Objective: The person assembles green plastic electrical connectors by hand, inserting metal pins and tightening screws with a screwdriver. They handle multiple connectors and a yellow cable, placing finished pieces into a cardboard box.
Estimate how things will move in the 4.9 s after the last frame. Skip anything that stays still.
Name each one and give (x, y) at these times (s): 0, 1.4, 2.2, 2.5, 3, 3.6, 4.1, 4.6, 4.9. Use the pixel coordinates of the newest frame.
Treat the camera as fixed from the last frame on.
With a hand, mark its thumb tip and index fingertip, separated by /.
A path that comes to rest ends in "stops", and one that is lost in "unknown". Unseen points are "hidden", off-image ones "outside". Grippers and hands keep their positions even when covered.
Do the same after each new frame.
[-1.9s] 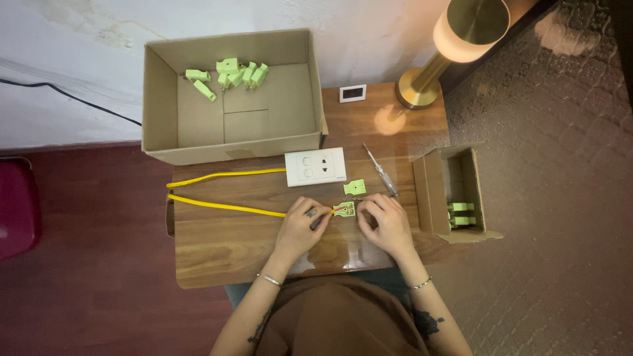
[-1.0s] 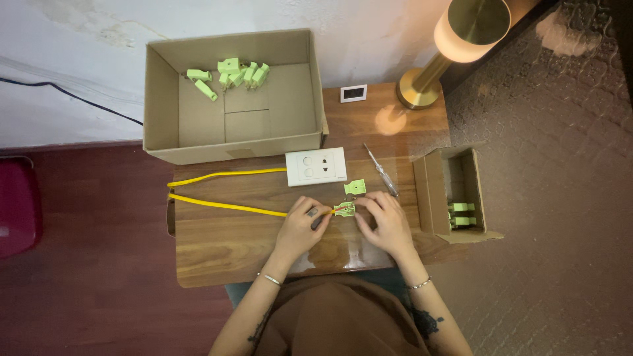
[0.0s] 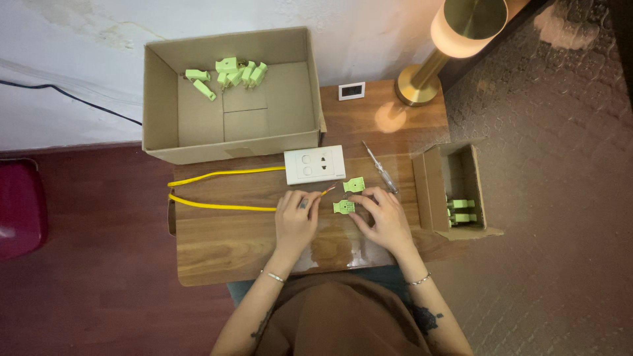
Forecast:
left hand: (316, 199)/(320, 196) (340, 215)/(339, 202) stops
right hand: (351, 216)/(351, 201) (350, 215)/(350, 201) (361, 209)/(361, 205) (362, 209)/(362, 206) (358, 210)/(357, 208) (356, 212)/(356, 209) (364, 201)/(362, 199) (359, 205)/(357, 204) (359, 205)/(357, 205)

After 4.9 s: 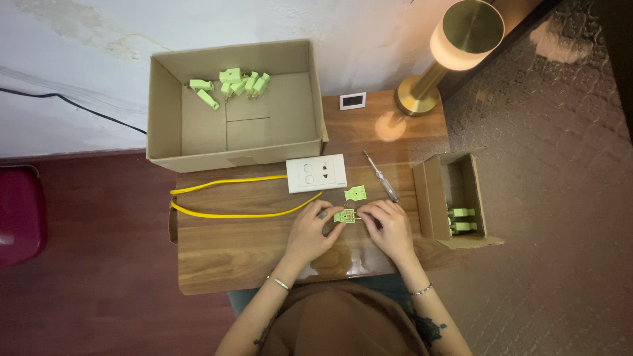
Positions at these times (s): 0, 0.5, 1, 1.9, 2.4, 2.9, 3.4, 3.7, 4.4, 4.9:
green plug cover half: (356, 193) (356, 193) (353, 194) (358, 196) (359, 196) (352, 212) (346, 215) stops
right hand: (360, 214)/(359, 214) (364, 210)/(361, 208) (361, 202)/(355, 193) (365, 198)/(362, 186) (361, 204)/(362, 188) (354, 223)/(354, 205) (348, 225)/(348, 209) (348, 225)/(347, 210) (353, 222)/(353, 215) (352, 224)/(353, 219)

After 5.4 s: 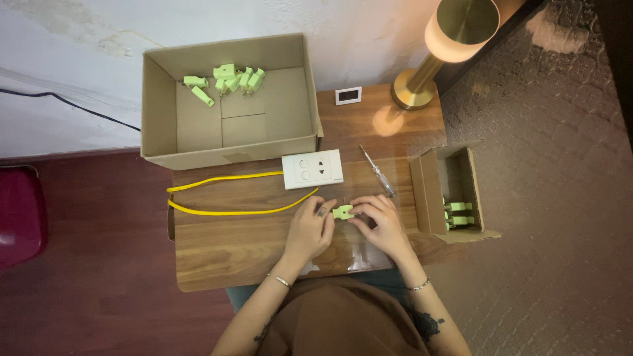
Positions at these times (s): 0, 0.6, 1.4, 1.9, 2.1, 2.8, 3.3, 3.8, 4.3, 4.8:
green plug body half: (343, 212) (345, 211) (348, 211) (351, 211) (350, 211) (346, 214) (335, 199) stops
green plug cover half: (343, 213) (345, 212) (348, 212) (351, 212) (350, 212) (346, 214) (336, 198) stops
left hand: (330, 215)/(335, 203) (329, 206)/(330, 203) (340, 216)/(340, 212) (344, 217)/(345, 210) (345, 219)/(345, 211) (337, 222)/(343, 213) (335, 208)/(334, 199) stops
right hand: (349, 219)/(351, 214) (349, 217)/(352, 213) (350, 218)/(352, 208) (350, 217)/(351, 207) (350, 217)/(351, 207) (349, 220)/(350, 205) (355, 205)/(352, 199) (348, 201)/(347, 202) stops

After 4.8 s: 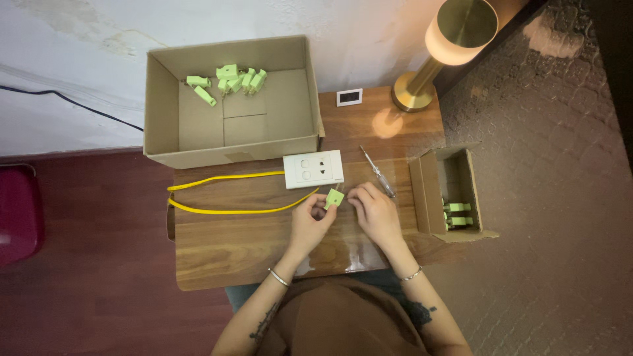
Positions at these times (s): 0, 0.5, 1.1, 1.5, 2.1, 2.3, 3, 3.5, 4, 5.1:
clear-handled screwdriver: (378, 173) (378, 173) (378, 173) (378, 173) (373, 204) (367, 211) (360, 213) stops
right hand: (349, 200)/(350, 200) (341, 206)/(345, 205) (367, 190)/(369, 183) (378, 188)/(389, 185) (377, 213)/(381, 206) (373, 220)/(376, 214) (365, 222)/(368, 216) (364, 222)/(366, 217) (363, 223)/(364, 216) (360, 219)/(363, 201)

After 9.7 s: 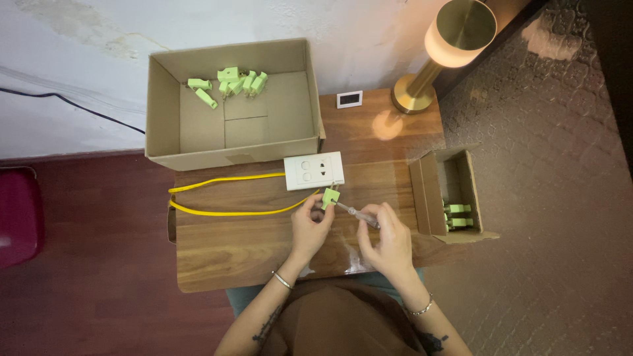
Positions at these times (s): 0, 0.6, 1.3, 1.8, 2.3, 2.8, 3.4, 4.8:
right hand: (364, 224)/(362, 215) (368, 224)/(367, 211) (364, 218)/(363, 211) (364, 223)/(362, 212) (363, 221)/(367, 213) (376, 219)/(378, 214) (366, 218)/(371, 221) (365, 223)/(367, 217)

